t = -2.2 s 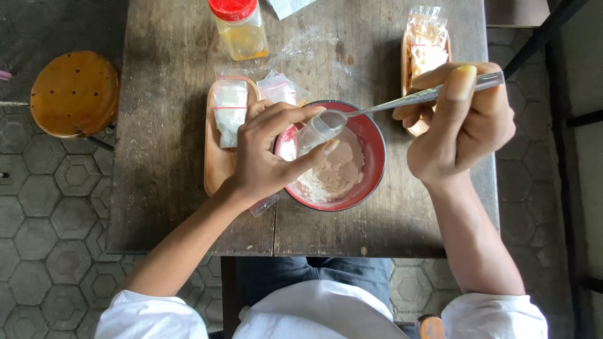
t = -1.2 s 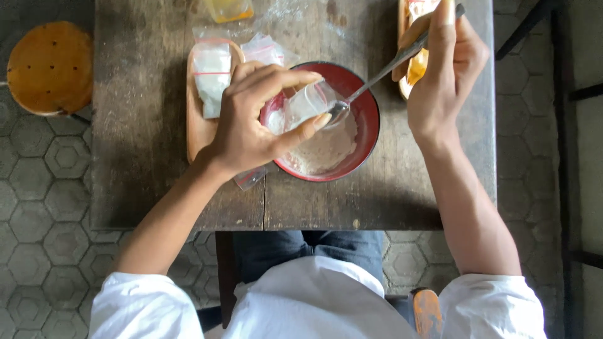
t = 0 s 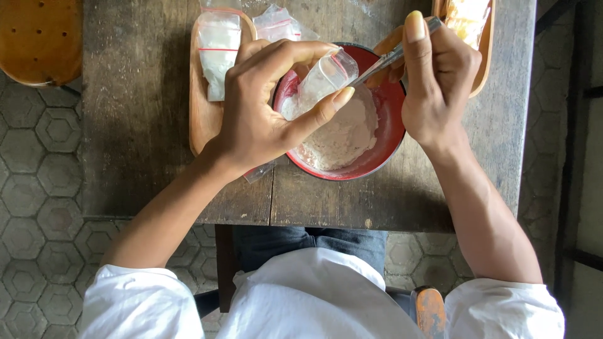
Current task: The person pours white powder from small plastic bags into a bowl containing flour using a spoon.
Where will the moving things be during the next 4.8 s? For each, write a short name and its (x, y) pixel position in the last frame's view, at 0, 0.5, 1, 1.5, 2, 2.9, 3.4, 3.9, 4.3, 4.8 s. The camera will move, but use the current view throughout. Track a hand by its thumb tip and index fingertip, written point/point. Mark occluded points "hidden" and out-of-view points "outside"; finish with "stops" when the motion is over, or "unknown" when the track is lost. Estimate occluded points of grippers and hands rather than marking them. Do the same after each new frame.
long metal spoon: (367, 73) (429, 50) (440, 44) (443, 69) (445, 122) (393, 76) (379, 83) (386, 75) (459, 47) (467, 42)
small clear zip bag of white powder: (322, 82) (325, 90) (331, 104) (335, 94) (339, 94) (333, 87) (325, 67) (312, 64) (331, 99) (335, 102)
left hand: (347, 94)/(333, 56) (353, 108)/(340, 62) (362, 118)/(348, 78) (360, 110)/(346, 69) (357, 111)/(346, 70) (349, 106)/(339, 61) (340, 86)/(335, 46) (314, 65)/(329, 33) (352, 111)/(346, 71) (358, 117)/(349, 76)
right hand: (417, 19)/(378, 51) outside/(496, 25) outside/(525, 33) (573, 39)/(488, 45) (546, 134)/(465, 157) (442, 10)/(410, 60) (417, 25)/(394, 74) (447, 6)/(424, 55) outside/(520, 14) outside/(528, 11)

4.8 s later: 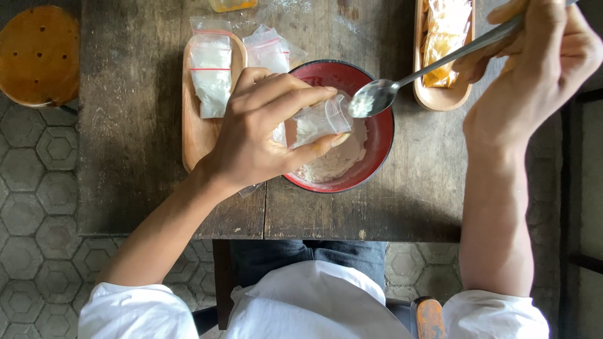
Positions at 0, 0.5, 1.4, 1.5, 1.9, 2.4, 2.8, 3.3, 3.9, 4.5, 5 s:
long metal spoon: (443, 61) (417, 77) (392, 136) (394, 133) (389, 137) (457, 86) (462, 50) (389, 91) (369, 79) (443, 63) (472, 70)
small clear zip bag of white powder: (319, 121) (319, 118) (317, 115) (318, 114) (317, 113) (317, 112) (320, 109) (288, 93) (295, 97) (316, 117) (320, 128)
left hand: (343, 134)/(332, 96) (342, 136)/(330, 94) (342, 126)/(331, 90) (342, 126)/(331, 91) (340, 126)/(330, 90) (342, 124)/(329, 86) (337, 125)/(328, 86) (274, 89)/(299, 55) (293, 102)/(307, 62) (334, 140)/(329, 91) (341, 146)/(338, 100)
right hand: outside/(498, 32) (517, 20)/(444, 55) (477, 196)/(426, 157) (483, 195)/(427, 155) (459, 204)/(420, 156) outside/(541, 69) outside/(522, 30) (443, 58)/(415, 85) (419, 50)/(389, 67) outside/(488, 63) outside/(519, 59)

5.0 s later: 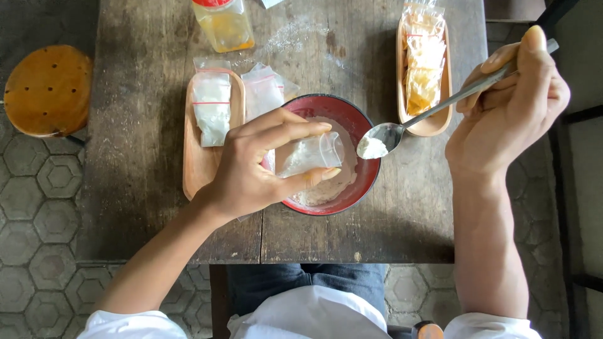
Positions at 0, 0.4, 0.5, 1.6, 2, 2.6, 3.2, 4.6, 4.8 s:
long metal spoon: (445, 103) (430, 105) (429, 106) (381, 178) (452, 98) (402, 104) (372, 110) (388, 111) (408, 104)
small clear zip bag of white powder: (311, 155) (313, 159) (314, 159) (311, 149) (314, 139) (295, 127) (286, 121) (307, 143) (309, 147)
left hand: (331, 172)/(326, 131) (333, 179)/(327, 131) (334, 178)/(327, 130) (330, 162)/(326, 129) (320, 155)/(327, 116) (279, 120)/(281, 155) (268, 118)/(311, 83) (332, 161)/(312, 110) (331, 157)/(316, 120)
right hand: (537, 41)/(484, 93) (521, 46)/(470, 89) (518, 47)/(467, 88) (440, 225)/(412, 206) (573, 94)/(518, 139) (479, 59)/(435, 76) (424, 76)/(394, 89) (440, 54)/(418, 98) (474, 43)/(461, 94)

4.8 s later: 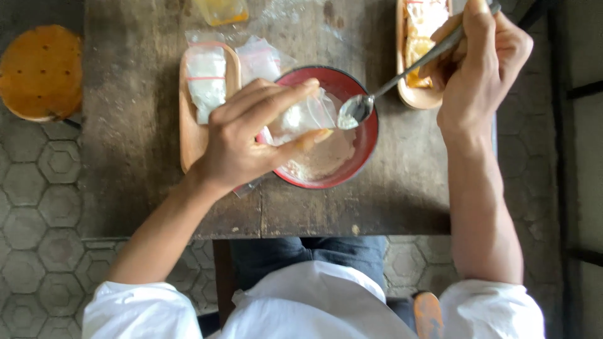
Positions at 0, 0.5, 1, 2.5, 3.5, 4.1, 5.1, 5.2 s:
long metal spoon: (407, 72) (432, 73) (428, 68) (394, 130) (390, 75) (380, 85) (416, 74) (421, 72)
small clear zip bag of white powder: (304, 116) (307, 125) (310, 130) (302, 116) (302, 116) (304, 104) (306, 110) (302, 110)
left hand: (327, 126)/(311, 87) (330, 137)/(322, 100) (331, 139)/(323, 100) (328, 134)/(318, 81) (326, 126)/(314, 79) (323, 120)/(307, 75) stops
right hand: (476, 1)/(461, 59) outside/(470, 49) (515, 3)/(474, 57) (474, 183)/(426, 145) (451, 14)/(409, 47) (437, 26)/(391, 55) outside/(450, 37) outside/(454, 40)

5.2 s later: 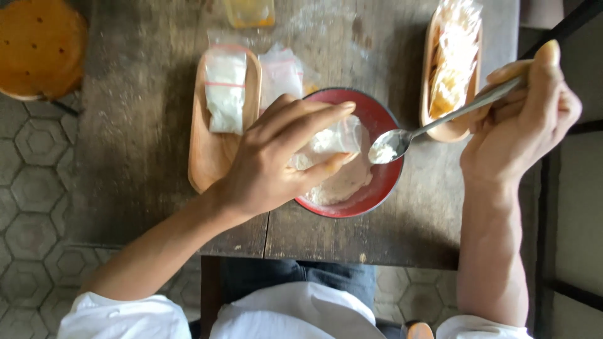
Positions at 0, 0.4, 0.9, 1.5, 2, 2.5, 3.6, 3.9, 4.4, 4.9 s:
long metal spoon: (452, 115) (456, 116) (464, 123) (469, 118) (453, 128) (419, 192) (425, 188) (427, 187) (430, 189) (445, 190)
small clear zip bag of white powder: (330, 141) (328, 142) (330, 151) (335, 159) (338, 162) (329, 159) (335, 151) (336, 148) stops
left hand: (352, 152)/(345, 109) (349, 148)/(347, 112) (355, 166)/(351, 116) (358, 175)/(353, 122) (360, 180)/(356, 126) (357, 172)/(353, 126) (359, 169)/(362, 117) (357, 168)/(360, 114) (356, 169)/(352, 121) (356, 169)/(356, 120)
right hand: (551, 56)/(490, 88) (564, 54)/(501, 91) (583, 58)/(511, 89) (589, 61)/(513, 91) (569, 87)/(489, 111) (512, 221)/(454, 206) (523, 266)/(464, 207) (528, 266)/(463, 209) (539, 284)/(469, 216) (510, 232)/(481, 219)

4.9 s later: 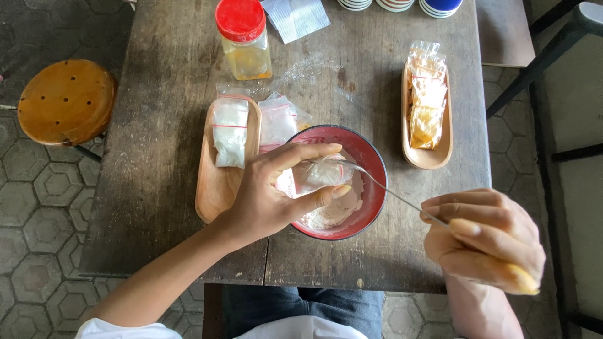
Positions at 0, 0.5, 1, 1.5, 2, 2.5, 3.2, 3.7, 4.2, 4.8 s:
long metal spoon: (415, 207) (438, 181) (434, 162) (439, 140) (406, 156) (369, 162) (365, 164) (376, 171) stops
small clear zip bag of white powder: (322, 173) (318, 172) (319, 175) (318, 165) (299, 156) (298, 156) (305, 160) (311, 170) (327, 206) (348, 160)
left hand: (340, 193)/(338, 151) (340, 193)/(338, 150) (341, 193)/(343, 151) (330, 179)/(334, 146) (296, 145)/(332, 142) (296, 141)/(324, 148) (320, 178)/(331, 139) (308, 164)/(340, 155) (314, 201)/(361, 174) (339, 178)/(352, 131)
right hand: (468, 240)/(451, 233) (554, 222)/(521, 188) (557, 151)/(496, 148) (537, 108)/(485, 120) (494, 109)/(447, 141) (439, 119)/(399, 137) (385, 120)/(384, 153) (404, 164)/(395, 161) (351, 207)/(344, 180) (369, 150)/(369, 178)

